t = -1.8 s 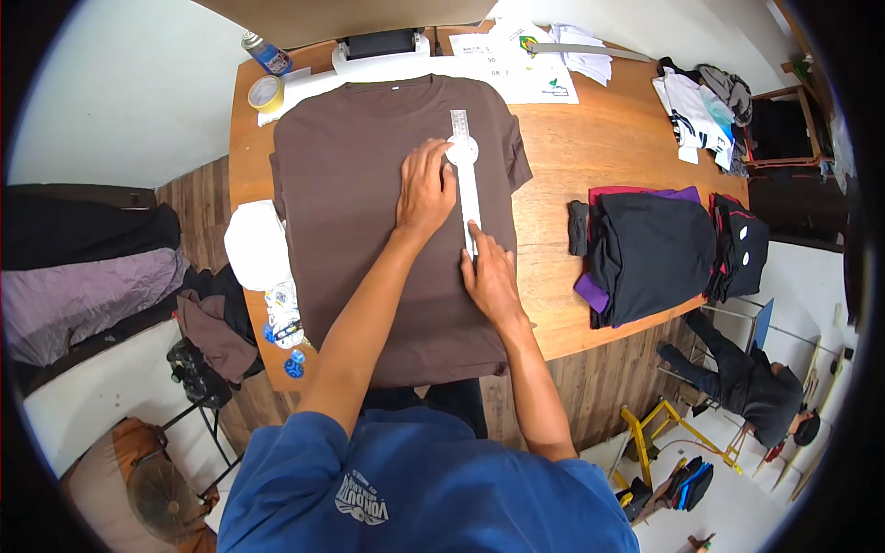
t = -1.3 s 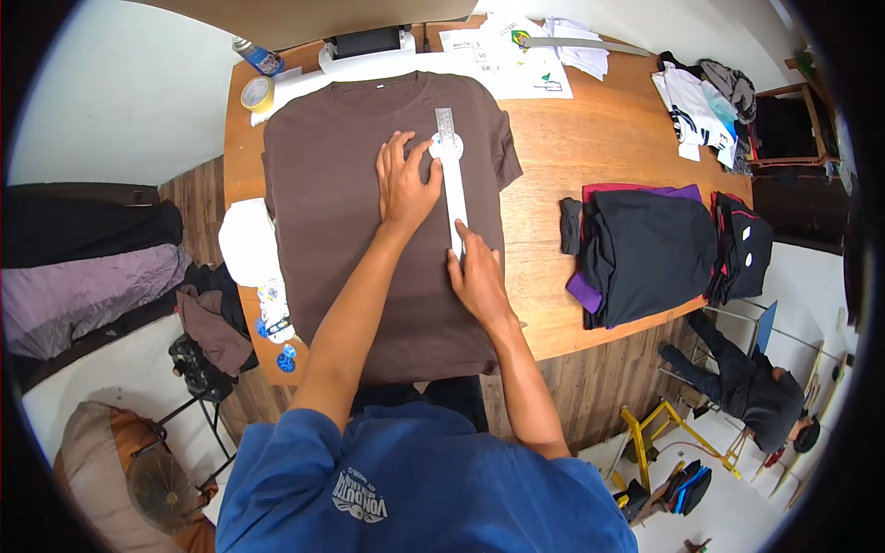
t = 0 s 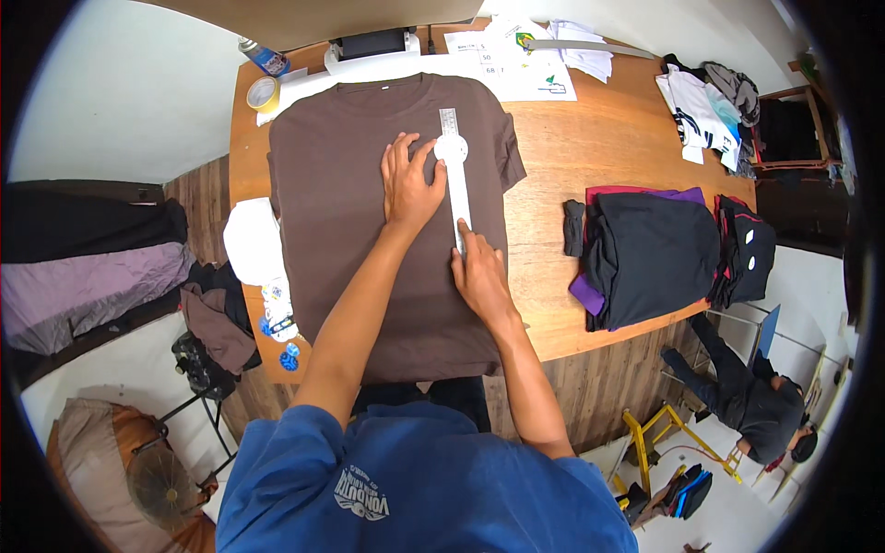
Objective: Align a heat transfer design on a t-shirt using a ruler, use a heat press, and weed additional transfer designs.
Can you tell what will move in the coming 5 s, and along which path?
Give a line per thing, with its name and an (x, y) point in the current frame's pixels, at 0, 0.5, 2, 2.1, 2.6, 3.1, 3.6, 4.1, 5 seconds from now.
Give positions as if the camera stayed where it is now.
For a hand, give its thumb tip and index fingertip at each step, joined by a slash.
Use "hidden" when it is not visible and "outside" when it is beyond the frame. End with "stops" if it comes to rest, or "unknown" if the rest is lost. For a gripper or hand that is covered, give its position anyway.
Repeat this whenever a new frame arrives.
left hand: (434, 161)/(427, 140) (445, 162)/(429, 139) (452, 170)/(450, 133) stops

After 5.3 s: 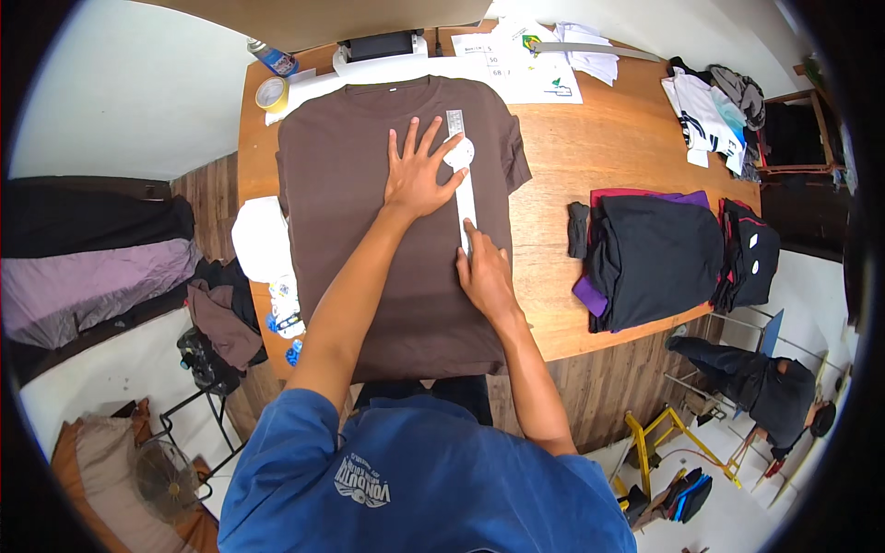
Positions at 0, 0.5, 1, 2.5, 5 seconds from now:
steel ruler: (465, 187) (463, 186) (464, 187) (511, 180) (507, 186)
right hand: (459, 247)/(464, 217) (457, 247)/(463, 216) (457, 248)/(464, 216) (570, 188)/(554, 175) (567, 194)/(552, 180)

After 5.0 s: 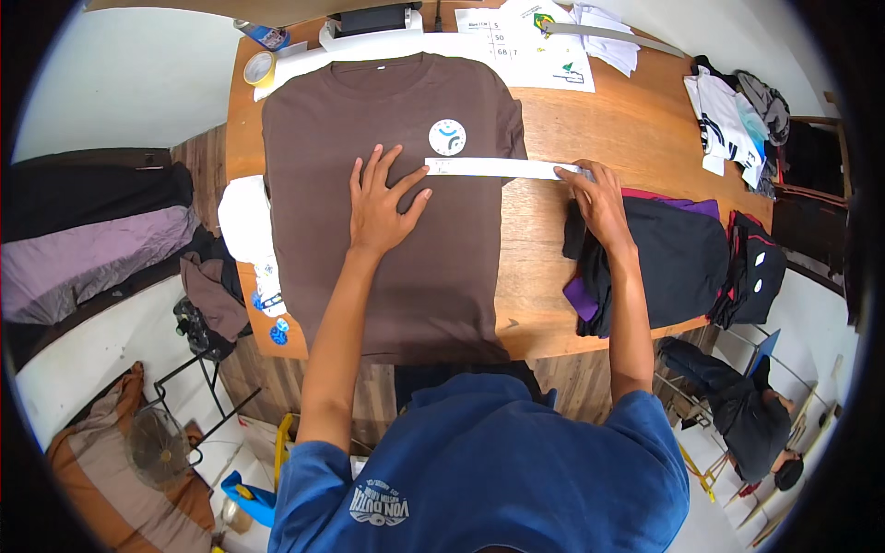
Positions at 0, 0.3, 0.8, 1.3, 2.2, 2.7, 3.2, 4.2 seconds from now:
steel ruler: (509, 169) (508, 172) (500, 201) (458, 149) (465, 156) stops
left hand: (421, 191)/(420, 167) (418, 188)/(420, 164) (413, 173)/(405, 140) (421, 166)/(415, 139) (460, 135)/(463, 102) unknown
right hand: (571, 184)/(557, 168) (571, 195)/(558, 178) (523, 276)/(521, 250) (449, 210)/(460, 182) (453, 215)/(463, 186) stops

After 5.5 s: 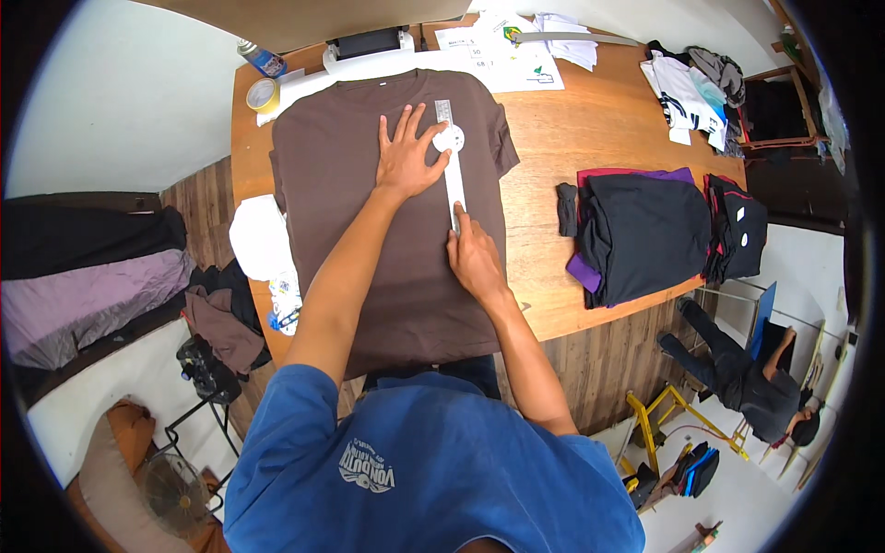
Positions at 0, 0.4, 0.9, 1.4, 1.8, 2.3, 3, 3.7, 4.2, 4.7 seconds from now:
steel ruler: (454, 169) (453, 170) (453, 169) (454, 169) (456, 170) (454, 170) (452, 172) (544, 203) (537, 204) (542, 225)
right hand: (448, 228)/(454, 197) (448, 228)/(454, 197) (448, 229)/(454, 198) (449, 231)/(455, 203) (447, 231)/(453, 201) (447, 230)/(454, 199) (449, 218)/(455, 190) (522, 224)/(533, 205) (510, 223)/(521, 202) (475, 289)/(471, 271)

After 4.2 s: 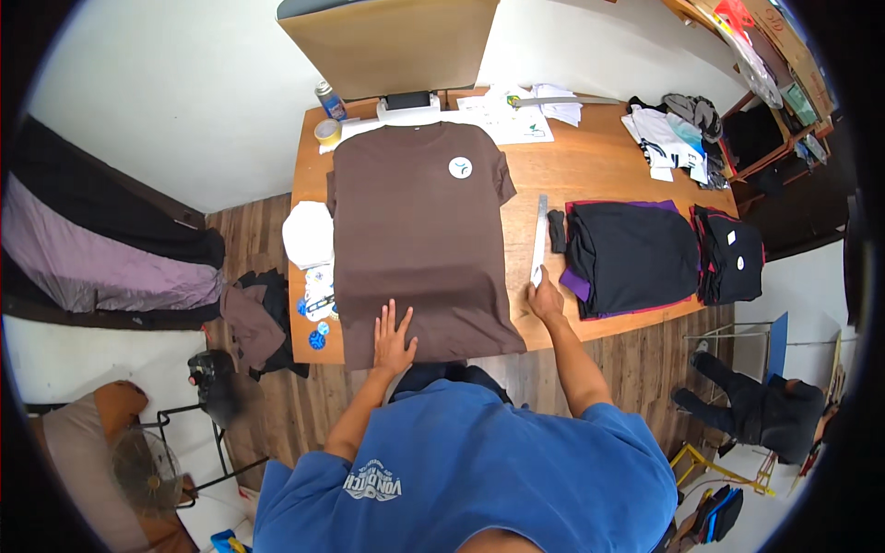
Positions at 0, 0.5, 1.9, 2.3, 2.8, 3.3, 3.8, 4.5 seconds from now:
brown t-shirt: (419, 236) (419, 233) (438, 234) (442, 235) (442, 239) (436, 239) (417, 235) (417, 235)
left hand: (409, 339)/(404, 308) (394, 368)/(389, 342) (407, 376)/(422, 353) (391, 393)/(407, 379) (394, 379)/(410, 360) (379, 384)/(388, 374) (401, 274)/(396, 247) (379, 296)/(370, 268)
right hand: (524, 283)/(535, 264) (488, 345)/(486, 327) (454, 391)/(453, 385) (444, 395)/(443, 379) (530, 354)/(544, 340) (533, 368)/(542, 367) (434, 235)/(440, 210) (492, 243)/(509, 229)

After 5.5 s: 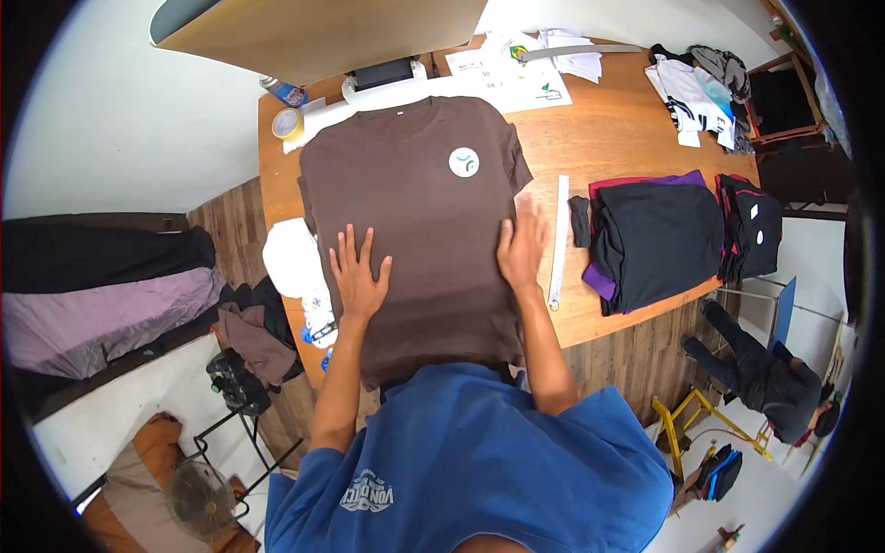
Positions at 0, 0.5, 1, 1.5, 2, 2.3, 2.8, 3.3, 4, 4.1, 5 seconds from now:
brown t-shirt: (416, 236) (416, 236) (416, 236) (416, 236) (422, 230) (425, 236) (423, 228) (423, 228) (423, 228) (423, 228) (435, 229)
left hand: (381, 253)/(363, 224) (366, 265)/(351, 239) (377, 238)/(359, 209) (364, 164)/(350, 138) (328, 163)/(311, 144) (332, 175)/(317, 154) (408, 253)/(394, 224) (374, 277)/(343, 260) (408, 319)/(396, 291) (420, 331)/(414, 302) (409, 342)/(407, 329)
right hand: (502, 219)/(518, 194) (508, 229)/(513, 209) (506, 228)/(511, 203) (478, 134)/(466, 116) (505, 109)/(500, 95) (531, 142)/(528, 132) (455, 230)/(450, 203) (525, 202)/(531, 188) (502, 272)/(503, 248) (492, 297)/(482, 275) (543, 326)/(541, 306)

